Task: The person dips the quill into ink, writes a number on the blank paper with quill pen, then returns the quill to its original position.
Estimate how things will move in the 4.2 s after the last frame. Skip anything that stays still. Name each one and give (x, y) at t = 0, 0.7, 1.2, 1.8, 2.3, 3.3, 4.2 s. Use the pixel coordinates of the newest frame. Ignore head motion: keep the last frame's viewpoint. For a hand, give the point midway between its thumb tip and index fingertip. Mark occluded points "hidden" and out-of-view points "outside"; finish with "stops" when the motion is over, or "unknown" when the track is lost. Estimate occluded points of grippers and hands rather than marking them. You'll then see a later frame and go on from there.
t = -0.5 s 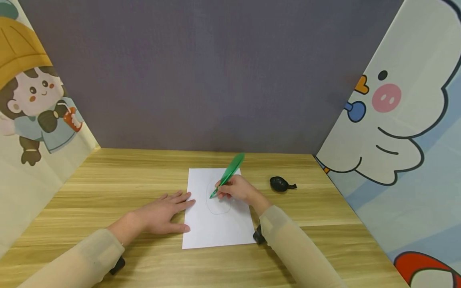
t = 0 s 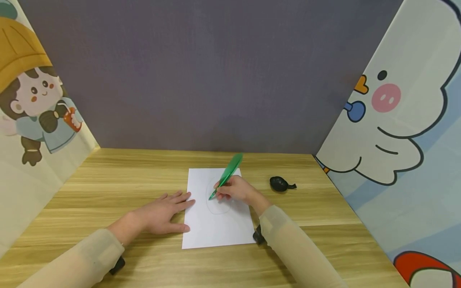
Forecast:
green quill pen: (227, 174) (225, 176) (225, 177) (232, 170) (248, 168) (292, 166) (304, 173)
right hand: (217, 191) (215, 193) (215, 193) (222, 185) (237, 181) (276, 172) (287, 168)

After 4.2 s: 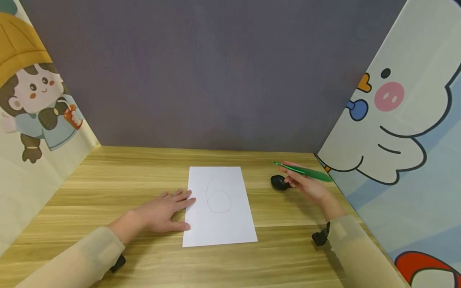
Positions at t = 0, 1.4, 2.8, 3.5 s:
green quill pen: (305, 172) (304, 192) (302, 202) (301, 202)
right hand: (288, 167) (305, 178) (300, 189) (299, 190)

